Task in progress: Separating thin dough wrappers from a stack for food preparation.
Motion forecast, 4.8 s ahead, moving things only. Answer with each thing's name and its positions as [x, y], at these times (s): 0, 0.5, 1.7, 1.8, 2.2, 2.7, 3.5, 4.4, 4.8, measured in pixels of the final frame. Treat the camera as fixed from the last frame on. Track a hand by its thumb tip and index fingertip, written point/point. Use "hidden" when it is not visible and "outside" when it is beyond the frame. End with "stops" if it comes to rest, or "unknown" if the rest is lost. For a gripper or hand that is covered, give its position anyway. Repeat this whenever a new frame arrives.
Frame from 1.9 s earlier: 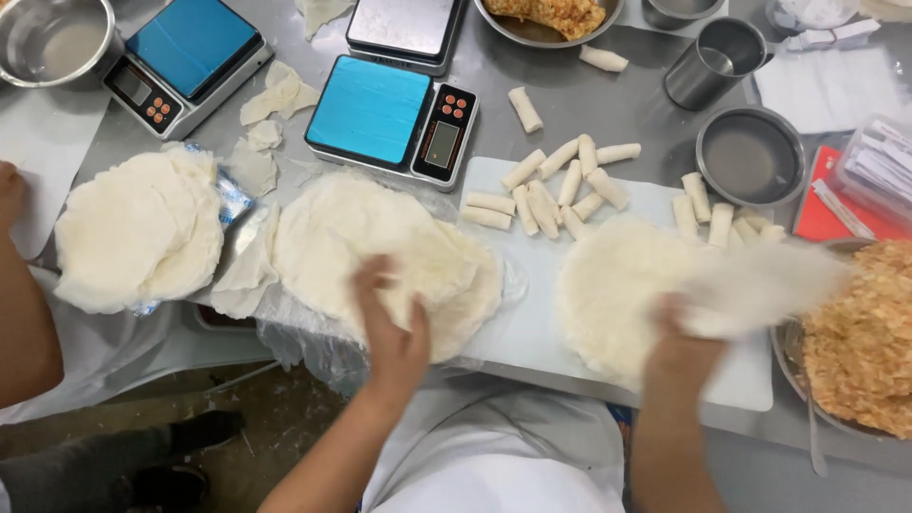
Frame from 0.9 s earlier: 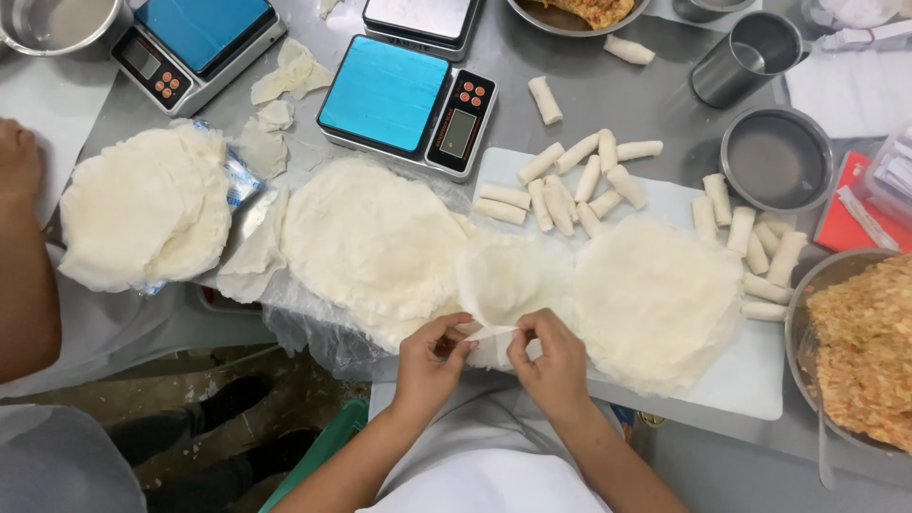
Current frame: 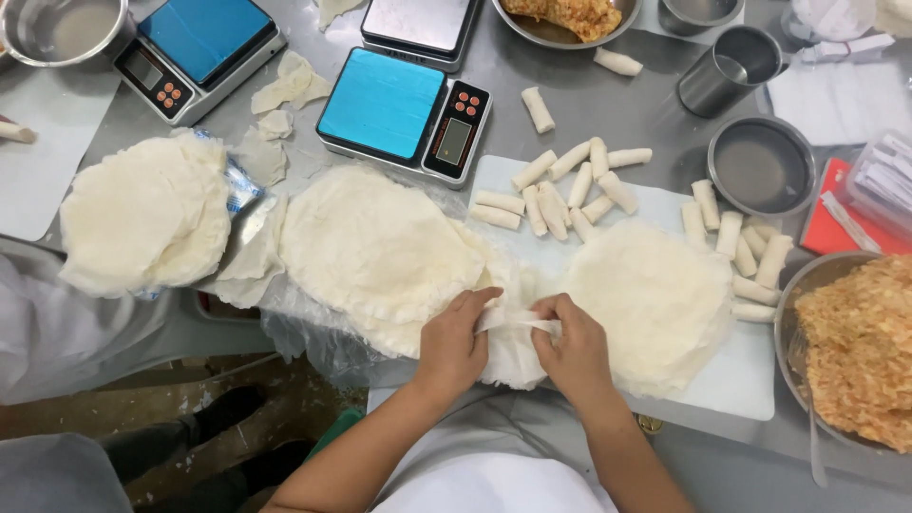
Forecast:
thin round dough wrapper: [516, 322] [517, 327] [524, 340] [523, 346] [526, 345] [529, 356] [540, 352] [536, 345] [525, 337]
left hand: [477, 325]/[499, 292] [487, 313]/[503, 298] [520, 325]/[516, 278] [504, 318]/[513, 283] [487, 315]/[503, 299] [502, 322]/[499, 302] [515, 334]/[511, 311] [495, 305]/[506, 316] [512, 309]/[507, 305]
right hand: [537, 322]/[542, 320] [513, 327]/[533, 310] [537, 317]/[543, 316] [551, 313]/[567, 304] [551, 317]/[559, 306] [531, 325]/[543, 311] [534, 334]/[548, 319] [561, 296]/[568, 304] [537, 324]/[540, 326]

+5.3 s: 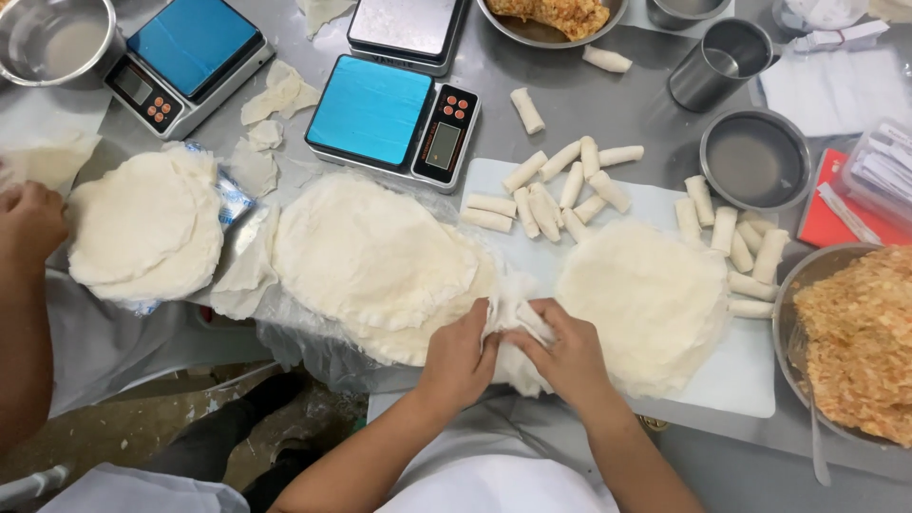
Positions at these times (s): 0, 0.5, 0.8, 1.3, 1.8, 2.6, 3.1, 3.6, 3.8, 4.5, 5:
thin round dough wrapper: [522, 339] [526, 327] [524, 334] [530, 328] [531, 329] [533, 338] [532, 336] [535, 334] [539, 332] [582, 319] [636, 316]
thin dough wrapper with small holes: hidden hidden hidden hidden hidden hidden hidden hidden hidden [499, 329] [463, 306]
left hand: [491, 328]/[486, 299] [492, 329]/[491, 301] [507, 328]/[505, 307] [525, 330]/[519, 295] [513, 332]/[519, 304] [511, 341]/[509, 307] [491, 345]/[504, 312] [491, 339]/[511, 306] [483, 340]/[502, 309] [469, 293]/[480, 282] [407, 272]/[413, 276]
right hand: [523, 329]/[530, 320] [534, 317]/[545, 322] [535, 326]/[529, 312] [529, 328]/[539, 309] [542, 327]/[538, 319] [550, 343]/[542, 326] [536, 342]/[541, 323] [550, 336]/[546, 315] [554, 329]/[558, 315] [616, 288]/[615, 292] [741, 301]/[737, 284]

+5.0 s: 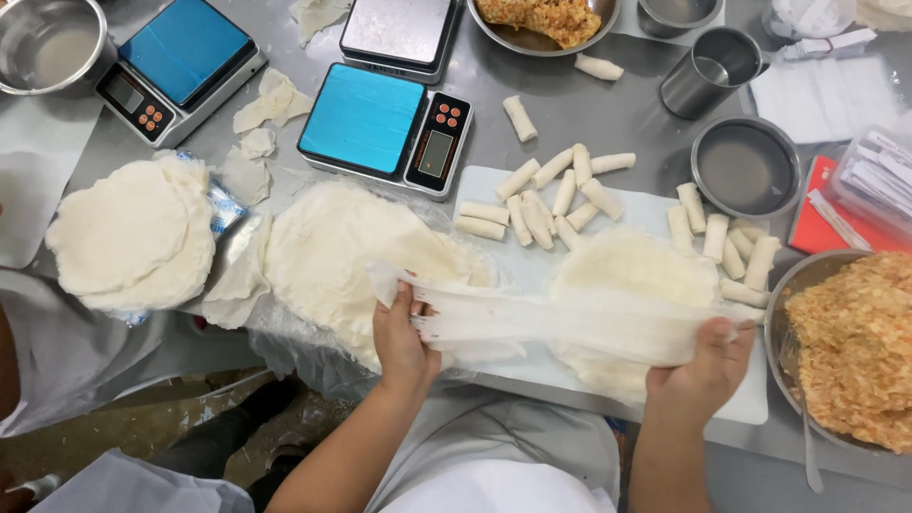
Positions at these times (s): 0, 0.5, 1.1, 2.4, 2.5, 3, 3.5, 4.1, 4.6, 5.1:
thin round dough wrapper: [627, 325] [669, 305] [632, 308] [631, 315] [631, 313] [632, 313] [641, 311] hidden hidden hidden
thin dough wrapper with small holes: [456, 313] [419, 296] [417, 292] [417, 290] [423, 287] [428, 289] [569, 386] [629, 314] stops
left hand: [399, 281]/[405, 284] [415, 289]/[400, 251] [415, 289]/[406, 254] [423, 294]/[413, 264] [429, 294]/[422, 269] [436, 298]/[428, 271] [577, 388]/[595, 344] [524, 342]/[540, 334] [420, 290]/[427, 298] [429, 321]/[414, 317]
right hand: [730, 309]/[727, 292] [682, 309]/[705, 276] [593, 350]/[593, 351] [658, 317]/[678, 309] [614, 332]/[640, 318] [621, 359]/[626, 354] [610, 384]/[599, 351] [676, 387]/[651, 378] [545, 345]/[564, 319] [474, 323]/[478, 314]

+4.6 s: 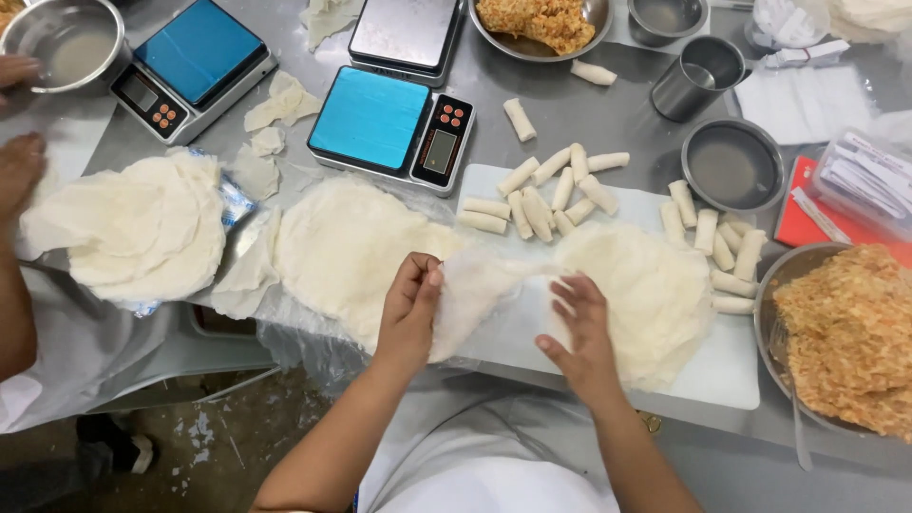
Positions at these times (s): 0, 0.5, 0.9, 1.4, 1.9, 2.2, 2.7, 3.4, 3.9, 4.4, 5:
thin round dough wrapper: [477, 292] [481, 303] [477, 304] [478, 315] [481, 330] [475, 330] [481, 328] [492, 315] [516, 291] [673, 291] [627, 277]
thin round dough wrapper: hidden hidden hidden hidden hidden hidden hidden hidden hidden [410, 283] [592, 350]
left hand: [429, 272]/[434, 280] [434, 307]/[420, 303] [448, 314]/[431, 304] [436, 320]/[446, 304] [436, 319]/[453, 296] [443, 306]/[448, 290] [444, 300]/[461, 295] [447, 305]/[454, 288] [460, 281]/[459, 273] [424, 279]/[403, 252] [439, 322]/[455, 267]
right hand: [546, 330]/[564, 306] [478, 308]/[482, 299] [455, 310]/[460, 300] [465, 315]/[469, 313] [475, 316]/[472, 308] [489, 305]/[494, 306] [505, 307]/[511, 306] [536, 292]/[544, 295] [557, 271]/[573, 256] [703, 300]/[704, 247] [635, 323]/[652, 286]

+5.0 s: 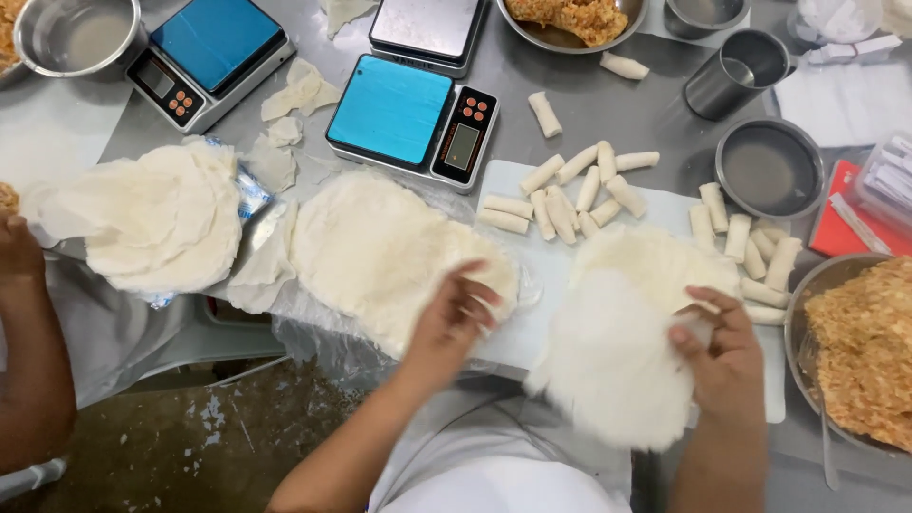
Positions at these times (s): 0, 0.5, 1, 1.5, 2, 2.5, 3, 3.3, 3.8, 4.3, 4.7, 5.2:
thin round dough wrapper: [620, 359] [659, 308] stops
small stack of dough wrappers: hidden [377, 248] [377, 248] [381, 248] [398, 226] [448, 190] [610, 107] [481, 216] [460, 260] stops
folded thin dough wrapper: hidden hidden hidden hidden hidden hidden hidden hidden [422, 278] [488, 314] [548, 337] [585, 327]
left hand: [465, 326]/[483, 271] [299, 291]/[299, 278] [270, 305]/[267, 285] [321, 300]/[327, 286] [380, 287]/[359, 260] [405, 272]/[379, 234] [408, 276]/[381, 236] [300, 299]/[269, 258] [375, 289]/[385, 306] [448, 277]/[456, 286] [523, 297]/[529, 299] [546, 290]/[551, 309]
right hand: [668, 333]/[687, 295] [427, 323]/[426, 283] [345, 303]/[354, 293] [399, 236]/[403, 242] [417, 225]/[431, 215] [481, 181]/[488, 171] [648, 128]/[678, 109] [473, 306]/[463, 279] [443, 309]/[435, 262] [506, 314]/[508, 268] [567, 314]/[563, 320] [624, 320]/[611, 326]

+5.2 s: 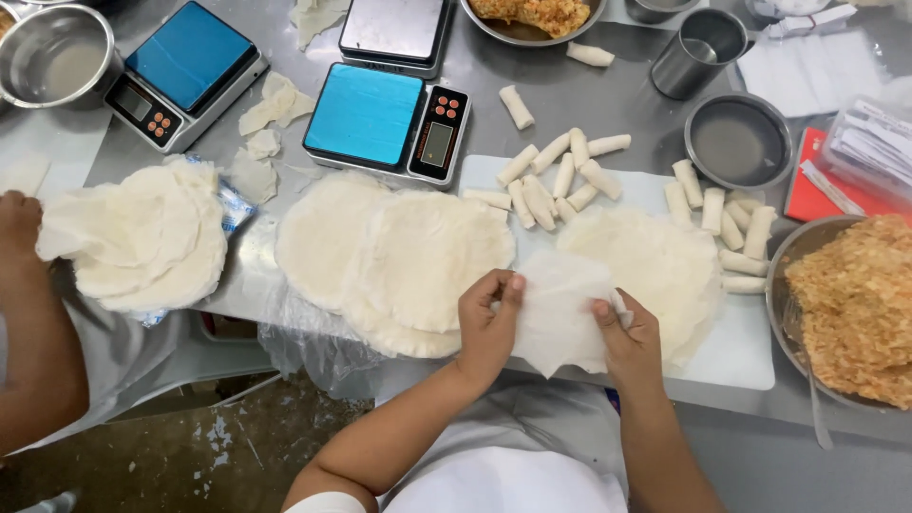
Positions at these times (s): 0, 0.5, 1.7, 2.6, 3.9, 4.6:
small stack of dough wrappers: [439, 261] [439, 261] [452, 259] [459, 282] [480, 337] [477, 324]
folded thin dough wrapper: [561, 309] [636, 299] [628, 295] stops
left hand: [520, 275]/[528, 294] [607, 254]/[597, 225] [405, 296]/[424, 269] [400, 297]/[417, 293] [451, 323]/[446, 287] [448, 303]/[454, 280]
right hand: [602, 301]/[591, 308] [670, 274]/[670, 276] [503, 321]/[545, 255] [437, 308]/[447, 308] [484, 309]/[490, 293] [492, 305]/[498, 283]

